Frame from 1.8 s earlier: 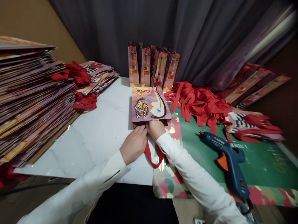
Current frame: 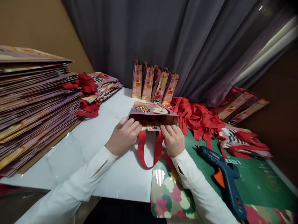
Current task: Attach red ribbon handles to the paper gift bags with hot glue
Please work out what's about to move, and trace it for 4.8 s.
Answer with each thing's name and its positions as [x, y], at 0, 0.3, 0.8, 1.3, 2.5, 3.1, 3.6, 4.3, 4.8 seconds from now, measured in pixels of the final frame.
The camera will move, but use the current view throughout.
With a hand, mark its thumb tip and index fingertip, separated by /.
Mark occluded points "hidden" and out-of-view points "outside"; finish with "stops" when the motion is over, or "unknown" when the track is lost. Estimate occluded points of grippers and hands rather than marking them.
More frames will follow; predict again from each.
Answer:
left hand: [139, 128]/[141, 129] [149, 134]/[149, 134] [141, 133]/[144, 133] [137, 133]/[142, 133] [148, 138]/[149, 137] [146, 140]/[150, 141] [146, 138]/[149, 135] [145, 138]/[146, 137] [136, 133]/[139, 133]
right hand: [164, 130]/[160, 126] [155, 136]/[151, 131] [161, 133]/[157, 130] [166, 134]/[159, 131] [154, 139]/[150, 136] [152, 141]/[151, 141] [153, 139]/[150, 138] [154, 139]/[152, 136] [166, 136]/[160, 132]

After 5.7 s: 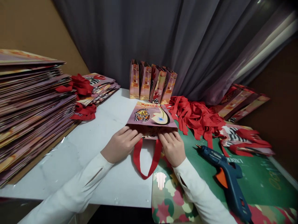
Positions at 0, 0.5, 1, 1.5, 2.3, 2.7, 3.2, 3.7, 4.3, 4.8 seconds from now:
left hand: [137, 138]/[143, 136] [143, 143]/[148, 140] [137, 139]/[144, 136] [140, 140]/[143, 138] [141, 141]/[144, 143] [142, 142]/[145, 143] [141, 142]/[144, 143] [141, 142]/[144, 143] [138, 140]/[142, 139] [136, 139]/[141, 137]
right hand: [162, 138]/[157, 134] [154, 141]/[152, 140] [162, 137]/[160, 136] [166, 136]/[162, 133] [166, 138]/[163, 130] [165, 139]/[163, 128] [164, 138]/[162, 129] [163, 139]/[161, 128] [164, 136]/[159, 132] unknown

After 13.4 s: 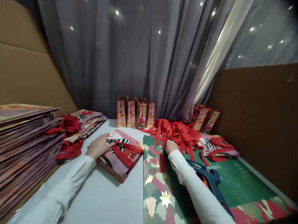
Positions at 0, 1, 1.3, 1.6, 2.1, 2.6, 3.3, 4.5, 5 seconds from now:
purple butterfly and zebra gift bag: [120, 153] [120, 147] [119, 147] [123, 142] [128, 137] [129, 137] [131, 138] hidden [136, 135]
red ribbon strip: [165, 140] [145, 175] [144, 175] [139, 177] [135, 174] [135, 173] [135, 173] [135, 171] [136, 170]
left hand: [115, 141]/[110, 135] [129, 172]/[131, 164] [126, 167]/[128, 161] [126, 160]/[129, 159] [126, 155]/[128, 154] [125, 157]/[128, 155] [126, 158]/[128, 159] unknown
right hand: [166, 145]/[166, 144] [136, 161]/[141, 164] [136, 163]/[140, 165] [130, 165]/[135, 165] [132, 161]/[132, 164] [131, 162]/[132, 164] [132, 160]/[133, 164] [136, 157]/[137, 160] [136, 158]/[138, 160]

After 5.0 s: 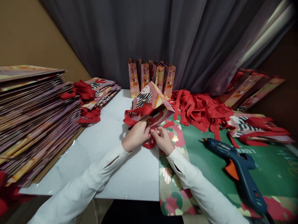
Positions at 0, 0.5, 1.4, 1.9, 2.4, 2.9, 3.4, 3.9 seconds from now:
purple butterfly and zebra gift bag: [150, 106] [146, 107] [145, 107] [144, 107] [136, 102] [143, 102] [139, 100] [137, 100]
red ribbon strip: [150, 141] [153, 138] [153, 140] [153, 140] [158, 138] [149, 154] [163, 144] [172, 155]
left hand: [148, 128]/[153, 119] [150, 127]/[151, 123] [148, 127]/[150, 127] [149, 127]/[150, 127] [141, 118]/[143, 111] [145, 121]/[147, 110] [142, 118]/[143, 108] [141, 117]/[141, 107]
right hand: [151, 130]/[153, 132] [153, 131]/[153, 135] [151, 131]/[153, 140] [150, 132]/[152, 139] [163, 147]/[164, 156] [152, 133]/[152, 126] [166, 147]/[165, 155] [184, 173]/[189, 190]

